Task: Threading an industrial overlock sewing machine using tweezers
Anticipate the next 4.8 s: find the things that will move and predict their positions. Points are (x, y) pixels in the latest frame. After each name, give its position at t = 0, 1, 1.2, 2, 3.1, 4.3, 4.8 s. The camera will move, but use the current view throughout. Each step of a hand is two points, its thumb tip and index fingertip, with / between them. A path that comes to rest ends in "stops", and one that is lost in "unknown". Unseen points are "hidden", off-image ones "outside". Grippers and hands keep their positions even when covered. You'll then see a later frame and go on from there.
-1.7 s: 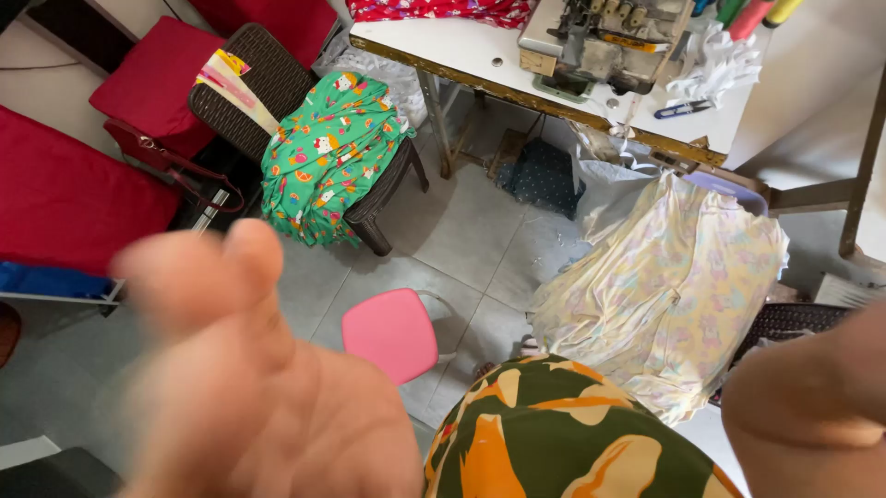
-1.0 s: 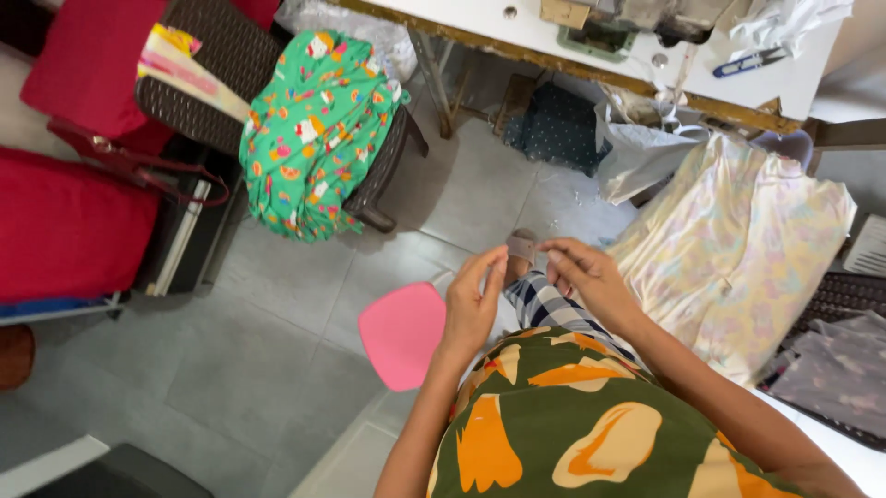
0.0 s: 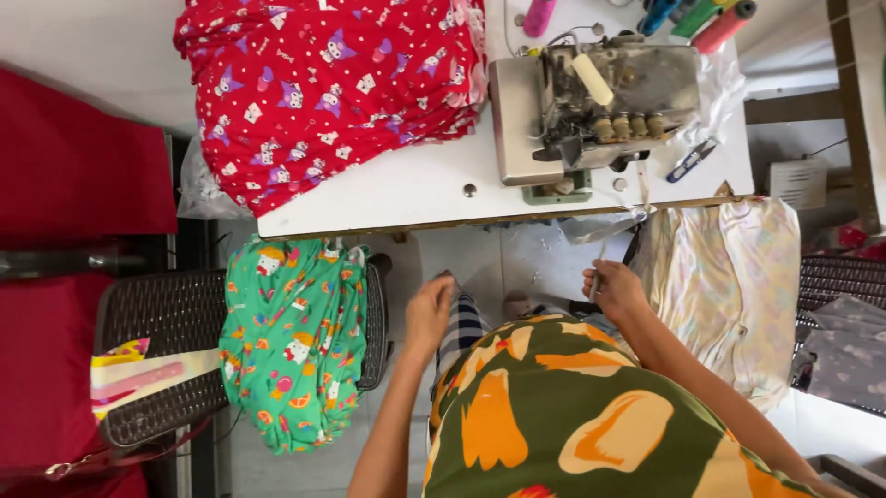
metal tweezers: (598, 270) (739, 164) (741, 156) (795, 139) hidden hidden hidden
pink stool: hidden hidden hidden hidden (477, 473) (499, 375) (489, 337)
left hand: (448, 290)/(454, 281) (561, 284)/(551, 283) (544, 294)/(539, 286) (555, 227)/(545, 227) (480, 404)/(477, 399) (487, 303)/(480, 294) (469, 294)/(453, 281)
right hand: (595, 263)/(595, 264) (725, 171)/(733, 176) (726, 164)/(731, 169) (779, 156)/(794, 156) unknown

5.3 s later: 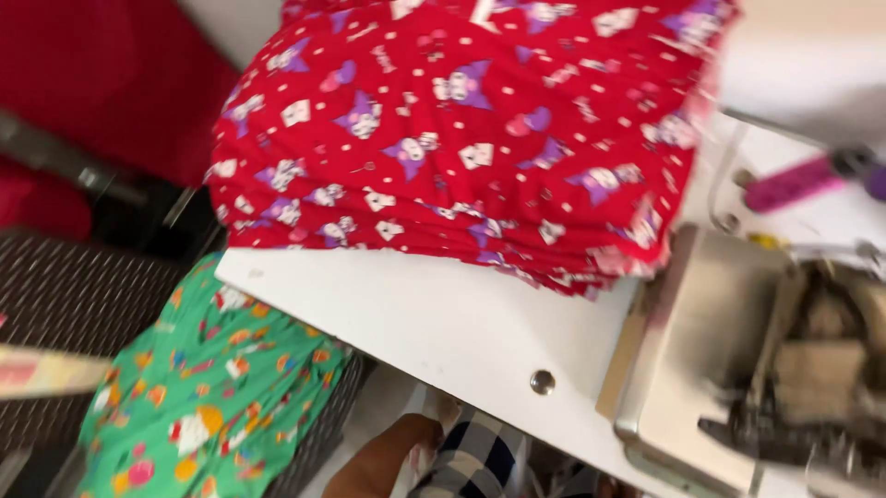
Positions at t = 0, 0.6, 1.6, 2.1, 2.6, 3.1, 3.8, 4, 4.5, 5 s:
left hand: (431, 461)/(434, 456) outside/(447, 492) outside outside outside outside outside outside outside outside

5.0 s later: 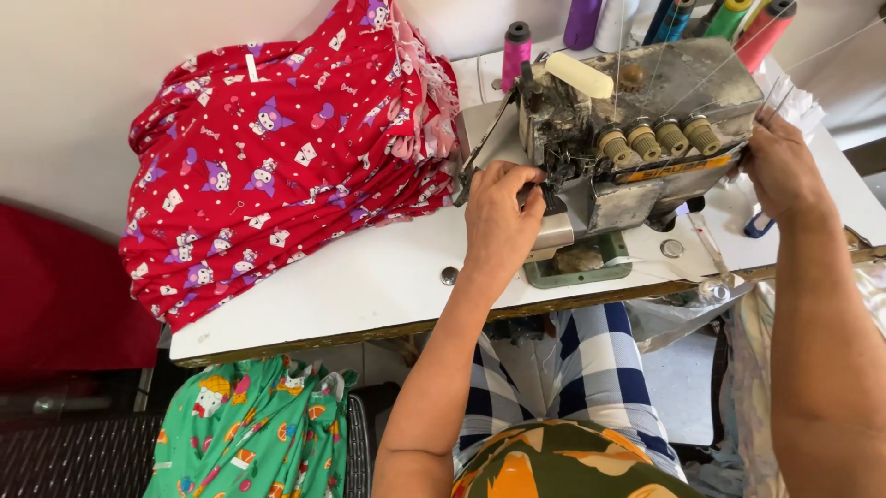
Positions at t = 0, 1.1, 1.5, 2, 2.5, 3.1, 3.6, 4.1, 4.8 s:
right hand: (738, 126)/(724, 122) (738, 117)/(741, 144) (739, 107)/(741, 150) (741, 103)/(746, 144) (741, 104)/(744, 146) (743, 98)/(736, 149) (741, 103)/(740, 145) (741, 103)/(739, 148) (741, 115)/(732, 149)

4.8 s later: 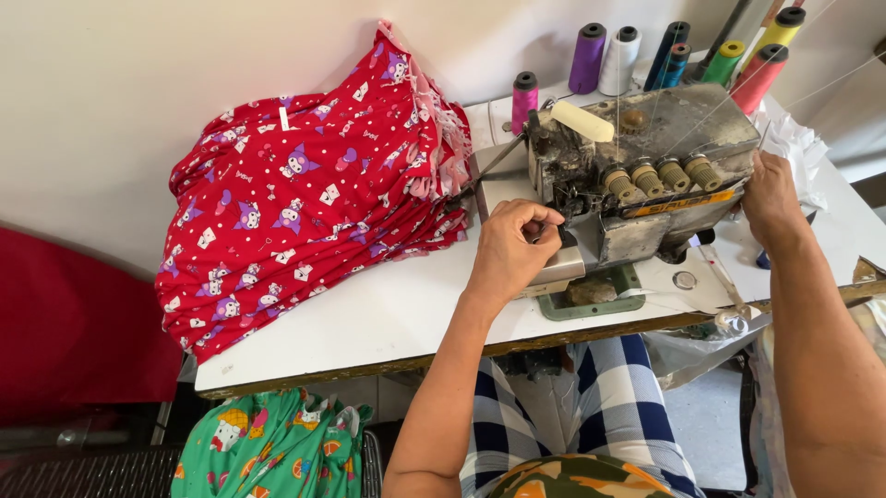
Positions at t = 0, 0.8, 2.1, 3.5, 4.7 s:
white sewing thread: (565, 221) (545, 216) (556, 209) (556, 209) (555, 218)
left hand: (553, 233)/(562, 226) (532, 223)/(529, 218) (550, 215)/(551, 218) (550, 220)/(553, 216) (559, 255)/(565, 250)

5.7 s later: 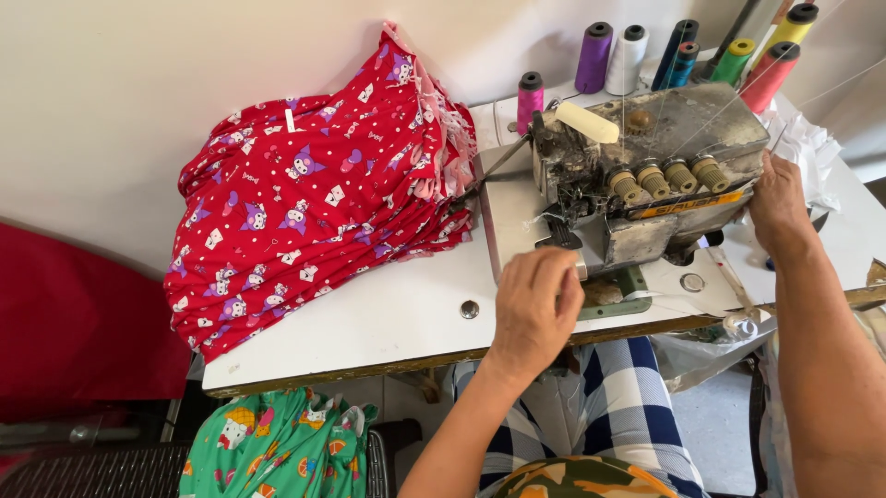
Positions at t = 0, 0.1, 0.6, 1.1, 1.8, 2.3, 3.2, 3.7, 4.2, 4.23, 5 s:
metal tweezers: (778, 140) (777, 140) (781, 141) (787, 137) (786, 140) (717, 169) (587, 225) (583, 215) (586, 215) (586, 214) (597, 229)
white sewing thread: (551, 219) (554, 219) (578, 194) (576, 200) (571, 207) (567, 210) (553, 204) (556, 201) (558, 204) (558, 204) (563, 199)
left hand: (576, 271)/(573, 261) (566, 251)/(560, 234) (561, 192)/(573, 193) (556, 207)/(573, 204) (560, 217)/(560, 206) (571, 228)/(573, 220) (546, 228)/(554, 214) (540, 231)/(553, 205) (544, 217)/(551, 202) (544, 217)/(552, 203) (562, 207)/(560, 202)
right hand: (760, 176)/(733, 171) (760, 176)/(735, 171) (759, 136)/(738, 174) (764, 131)/(732, 160) (762, 133)/(733, 165) (782, 140)/(773, 170) (592, 251)/(597, 244) (591, 237)/(599, 237) (597, 236)/(607, 236) (598, 237)/(608, 237) (612, 255)/(621, 256)

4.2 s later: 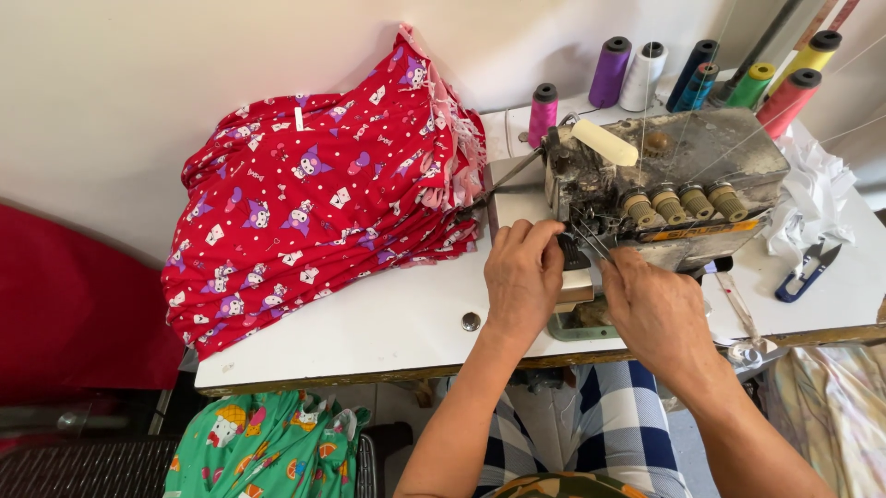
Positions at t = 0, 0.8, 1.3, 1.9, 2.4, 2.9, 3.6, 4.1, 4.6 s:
metal tweezers: (594, 243) (605, 260) (612, 263) (612, 263) (604, 246) (598, 240) (601, 233) (603, 234) (599, 253)
white sewing thread: (566, 232) (572, 227) (580, 234) (584, 224) (587, 223) (581, 225) (581, 224) (580, 223) (570, 227)
left hand: (550, 244)/(560, 231) (570, 235)/(569, 230) (568, 242)/(574, 239) (581, 230)/(579, 226) (582, 232)/(583, 227) (578, 236)/(576, 232) (578, 234)/(577, 233) (574, 235)/(573, 237) (561, 238)/(561, 241)
right hand: (606, 268)/(616, 268) (619, 289)/(628, 289) (626, 292)/(634, 290) (627, 291)/(630, 284) (620, 275)/(620, 265) (624, 262)/(619, 264) (639, 250)/(630, 261) (633, 250)/(645, 273) (599, 257)/(610, 292)

